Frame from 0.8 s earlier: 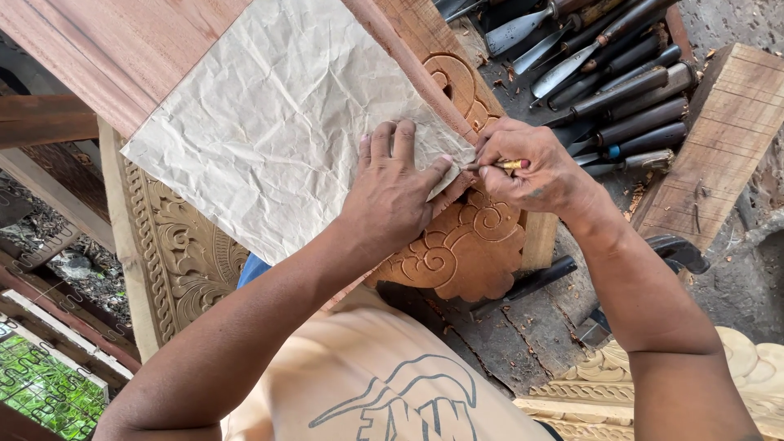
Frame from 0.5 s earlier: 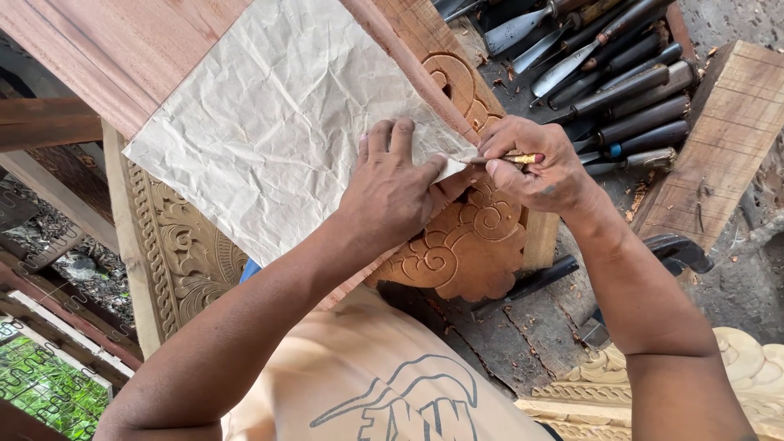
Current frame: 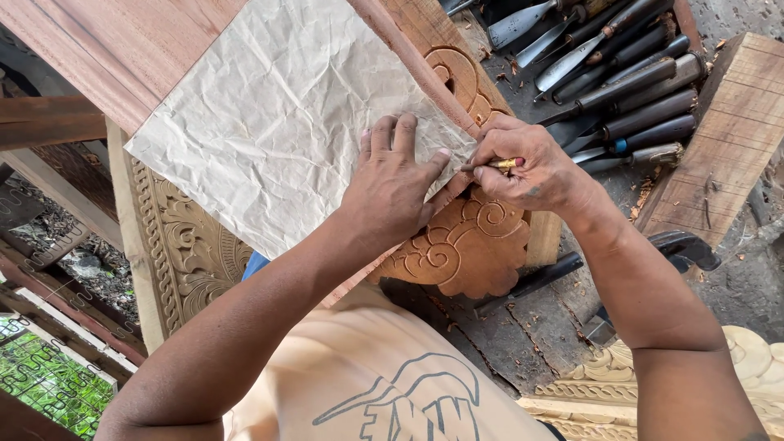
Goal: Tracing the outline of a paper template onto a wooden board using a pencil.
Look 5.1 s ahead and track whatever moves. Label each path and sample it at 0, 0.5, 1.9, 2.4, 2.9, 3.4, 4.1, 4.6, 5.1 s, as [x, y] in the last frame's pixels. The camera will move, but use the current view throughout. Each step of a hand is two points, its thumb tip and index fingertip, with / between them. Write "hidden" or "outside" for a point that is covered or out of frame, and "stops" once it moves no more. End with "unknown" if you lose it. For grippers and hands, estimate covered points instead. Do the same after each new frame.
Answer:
crumpled beige paper template: [296, 123] [300, 123] [316, 166] [301, 162] [350, 143] [373, 130] [379, 148] [390, 145] [393, 143]
short yellow pencil with red end: [500, 164] [502, 167] [484, 224] [444, 188] [459, 102] [364, 245] [420, 302] [405, 274] [408, 269]
left hand: [465, 185]/[445, 155] [464, 185]/[444, 157] [398, 198]/[428, 200] [351, 236]/[378, 182] [253, 216]/[295, 207] [323, 189]/[367, 159] [270, 180]/[333, 177] [277, 185]/[342, 177] [273, 187]/[339, 179]
right hand: [486, 170]/[482, 168] [484, 175]/[479, 170] [472, 216]/[470, 211] [431, 176]/[432, 162] [418, 112]/[456, 81] [356, 216]/[371, 232] [387, 270]/[418, 281] [372, 272]/[385, 259] [371, 274]/[383, 260]

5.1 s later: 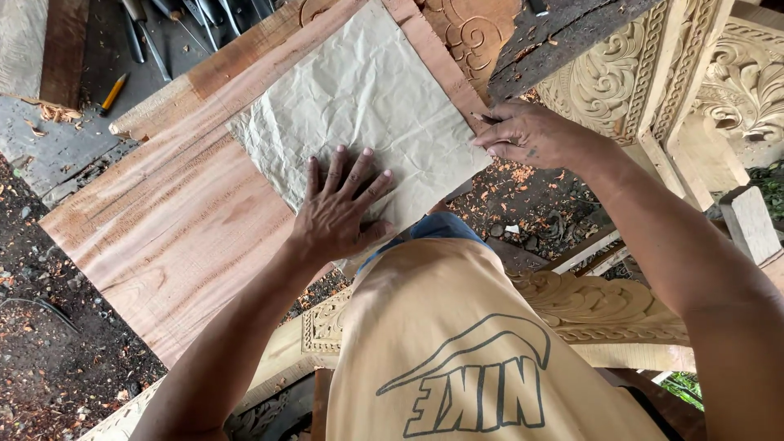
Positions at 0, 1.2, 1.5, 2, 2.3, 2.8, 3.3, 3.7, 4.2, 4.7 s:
crumpled beige paper template: [361, 126] [378, 130] [372, 124] [370, 116] [370, 119] [366, 125] [373, 124] [373, 125] [365, 132] [367, 133]
short yellow pencil with red end: [486, 119] [511, 101] [503, 106] [522, 84] [489, 179] [490, 180] [475, 169] [446, 190] [396, 243] [331, 269]
left hand: [394, 230]/[390, 173] [348, 234]/[359, 210] [386, 211]/[398, 202] [421, 192]/[419, 179] [418, 197]/[423, 158] [403, 190]/[423, 160] [398, 157]/[431, 147] [384, 162]/[433, 144] stops
right hand: [491, 158]/[477, 146] [510, 142]/[497, 122] [503, 144]/[492, 127] [522, 118]/[503, 101] [484, 189]/[494, 164] [485, 177]/[489, 168] [476, 177]/[477, 173] [439, 202]/[441, 196] [387, 240]/[389, 238] [342, 279]/[343, 275]

